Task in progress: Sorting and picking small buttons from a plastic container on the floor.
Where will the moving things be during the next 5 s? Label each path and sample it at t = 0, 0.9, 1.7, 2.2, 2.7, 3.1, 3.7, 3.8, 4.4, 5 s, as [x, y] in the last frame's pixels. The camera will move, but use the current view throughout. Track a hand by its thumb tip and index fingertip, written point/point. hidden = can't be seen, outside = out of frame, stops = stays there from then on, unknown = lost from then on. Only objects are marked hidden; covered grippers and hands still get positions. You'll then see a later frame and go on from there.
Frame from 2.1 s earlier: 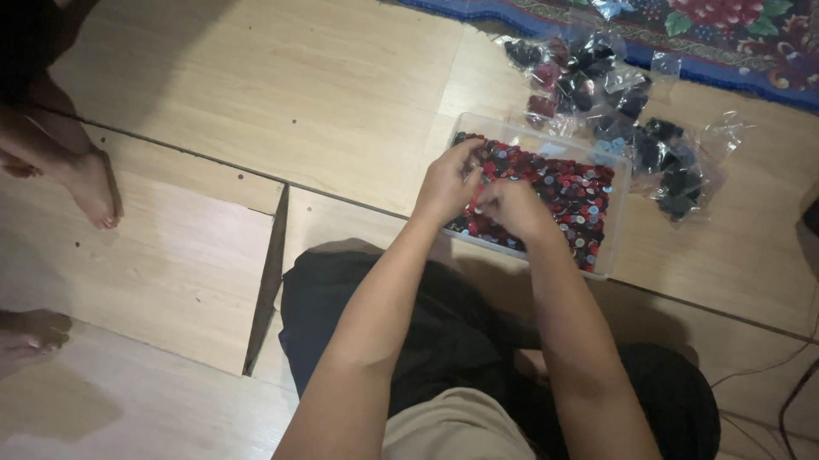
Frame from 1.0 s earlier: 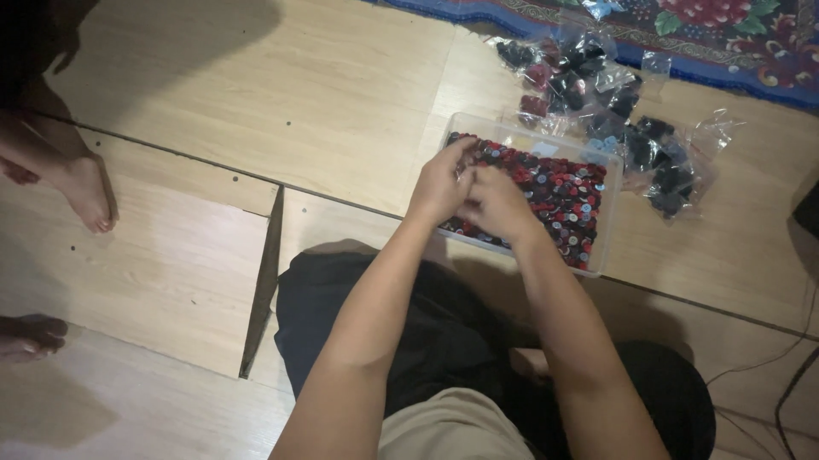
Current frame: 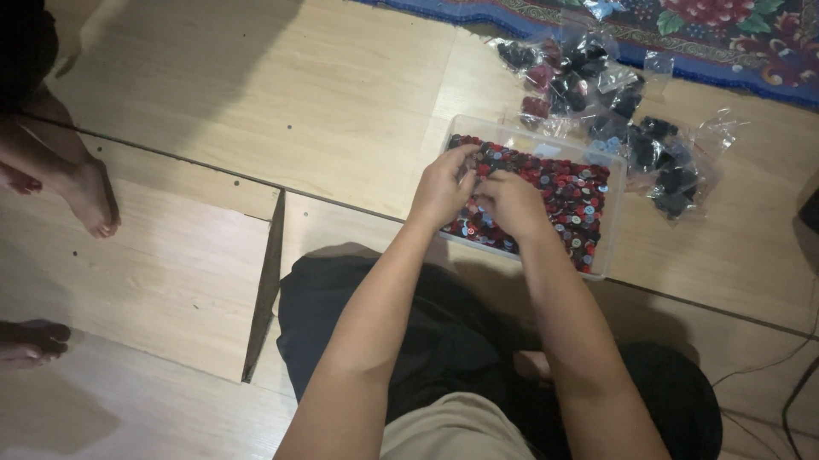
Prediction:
small clear zip bag of dark buttons: [465, 171] [471, 176] [466, 172] [479, 180] [471, 175] stops
left hand: [470, 173]/[478, 148] [470, 181]/[483, 152] [472, 181]/[480, 150] [475, 187]/[487, 157] [478, 182]/[485, 155] [476, 177]/[481, 152] [479, 186]/[482, 147] [481, 188]/[483, 145] [473, 183]/[480, 147] [475, 182]/[481, 149]
right hand: [480, 203]/[476, 198] [485, 174]/[475, 169] [496, 170]/[491, 164] [485, 179]/[480, 177] [501, 216]/[498, 182] [509, 178]/[503, 168] [499, 173]/[495, 173] [497, 172]/[492, 171] [489, 186]/[486, 182] [478, 198]/[481, 192]

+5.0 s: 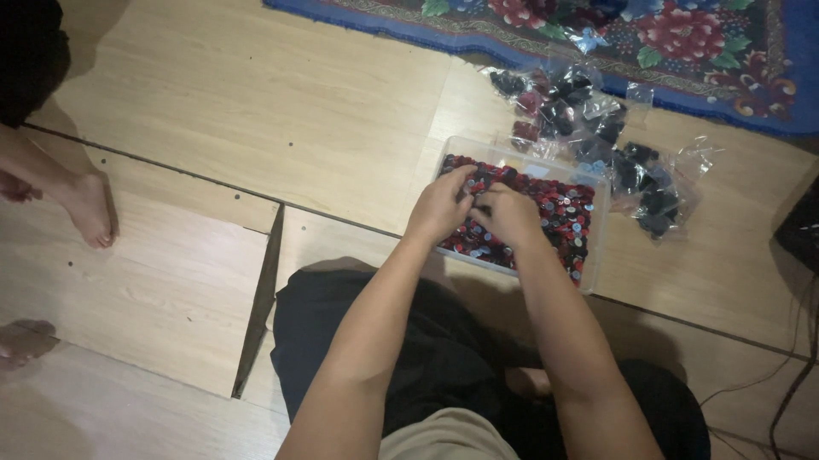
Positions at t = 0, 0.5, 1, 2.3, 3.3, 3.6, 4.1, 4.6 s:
right hand: [473, 214]/[476, 209] [483, 198]/[474, 197] [486, 208]/[482, 205] [484, 207]/[482, 203] [468, 192]/[461, 187] [484, 182]/[474, 178] [494, 206]/[490, 206] [466, 201]/[465, 205]

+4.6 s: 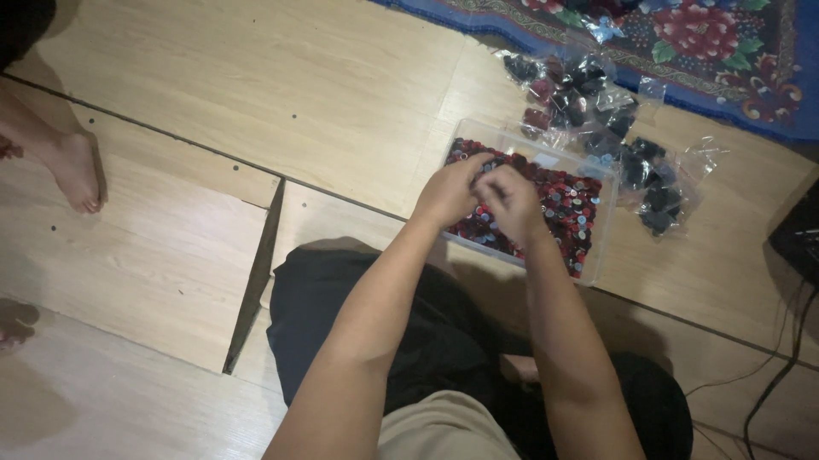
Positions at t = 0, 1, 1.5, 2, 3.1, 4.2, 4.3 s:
right hand: [476, 186]/[474, 190] [498, 201]/[497, 199] [473, 194]/[472, 193] [499, 204]/[495, 196] [492, 189]/[490, 187] [511, 193]/[516, 190] [505, 209]/[509, 200]

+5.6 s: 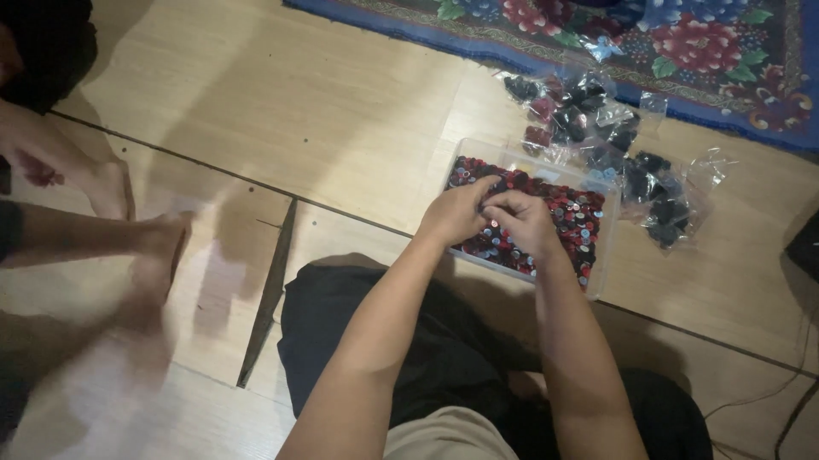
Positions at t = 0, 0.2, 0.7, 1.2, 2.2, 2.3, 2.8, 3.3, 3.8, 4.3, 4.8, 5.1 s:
right hand: [483, 208]/[480, 204] [491, 202]/[481, 201] [494, 208]/[489, 196] [481, 213]/[476, 215] [543, 221]/[537, 217] [541, 222]/[554, 204] [536, 222]/[550, 204] [532, 221]/[547, 201] [516, 255]/[503, 236] [521, 224]/[515, 218] [526, 216]/[517, 210] [515, 217]/[511, 199]

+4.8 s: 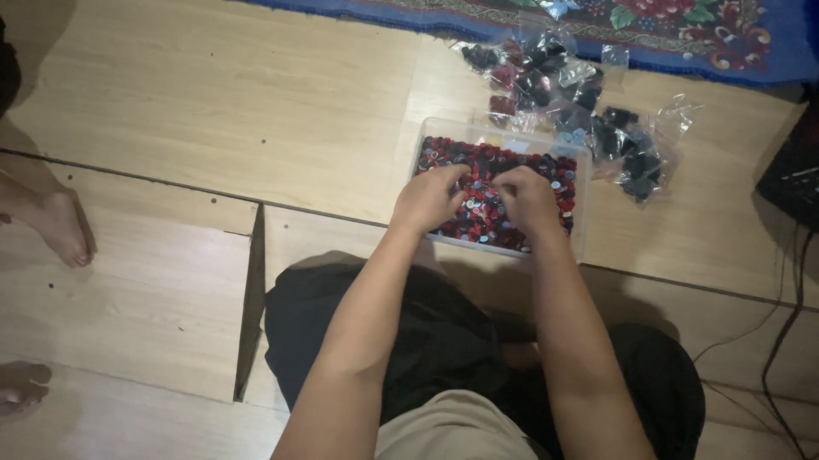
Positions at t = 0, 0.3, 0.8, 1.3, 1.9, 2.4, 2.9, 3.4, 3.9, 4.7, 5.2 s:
right hand: [500, 189]/[490, 185] [487, 192]/[481, 174] [476, 206]/[475, 198] [478, 188]/[475, 185] [464, 220]/[464, 212] [491, 185]/[486, 175] [468, 188]/[458, 183] [478, 194]/[474, 188] [477, 197]/[475, 192] [463, 217]/[459, 211] [463, 193]/[456, 192]

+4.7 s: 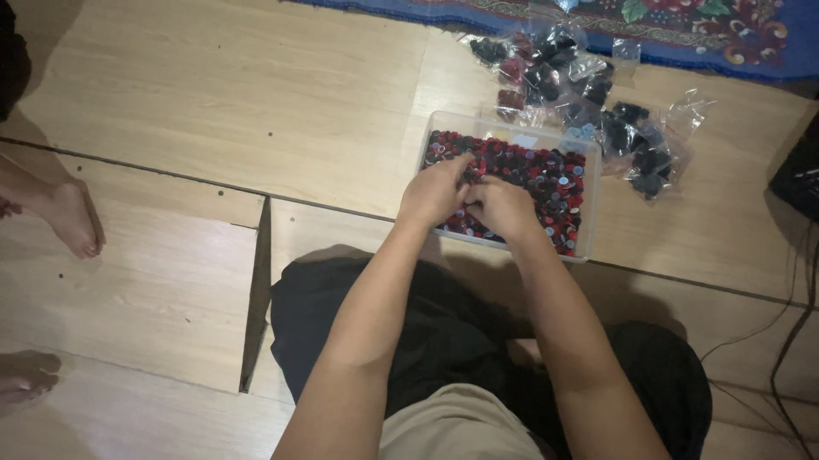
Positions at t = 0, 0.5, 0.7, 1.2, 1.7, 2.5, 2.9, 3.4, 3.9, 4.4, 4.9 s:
small clear zip bag of dark buttons: [462, 180] [463, 183] [453, 162] [455, 169] [452, 168] [447, 175] [456, 165] [470, 181] [476, 177] [470, 184] [469, 187]
left hand: [466, 186]/[471, 158] [465, 191]/[477, 159] [458, 170]/[459, 139] [461, 178]/[464, 149] [461, 178]/[465, 145] [438, 150]/[433, 114] [451, 155]/[438, 119] [461, 174]/[464, 163] [462, 172]/[466, 171] [460, 173]/[464, 172] [466, 177]/[467, 176]
right hand: [471, 211]/[466, 205] [471, 186]/[465, 186] [483, 174]/[472, 169] [483, 180]/[478, 178] [488, 171]/[486, 168] [466, 176]/[458, 168] [473, 172]/[475, 162] [480, 169]/[478, 171] [486, 165]/[482, 166] [480, 170]/[476, 171] [477, 174]/[474, 176]

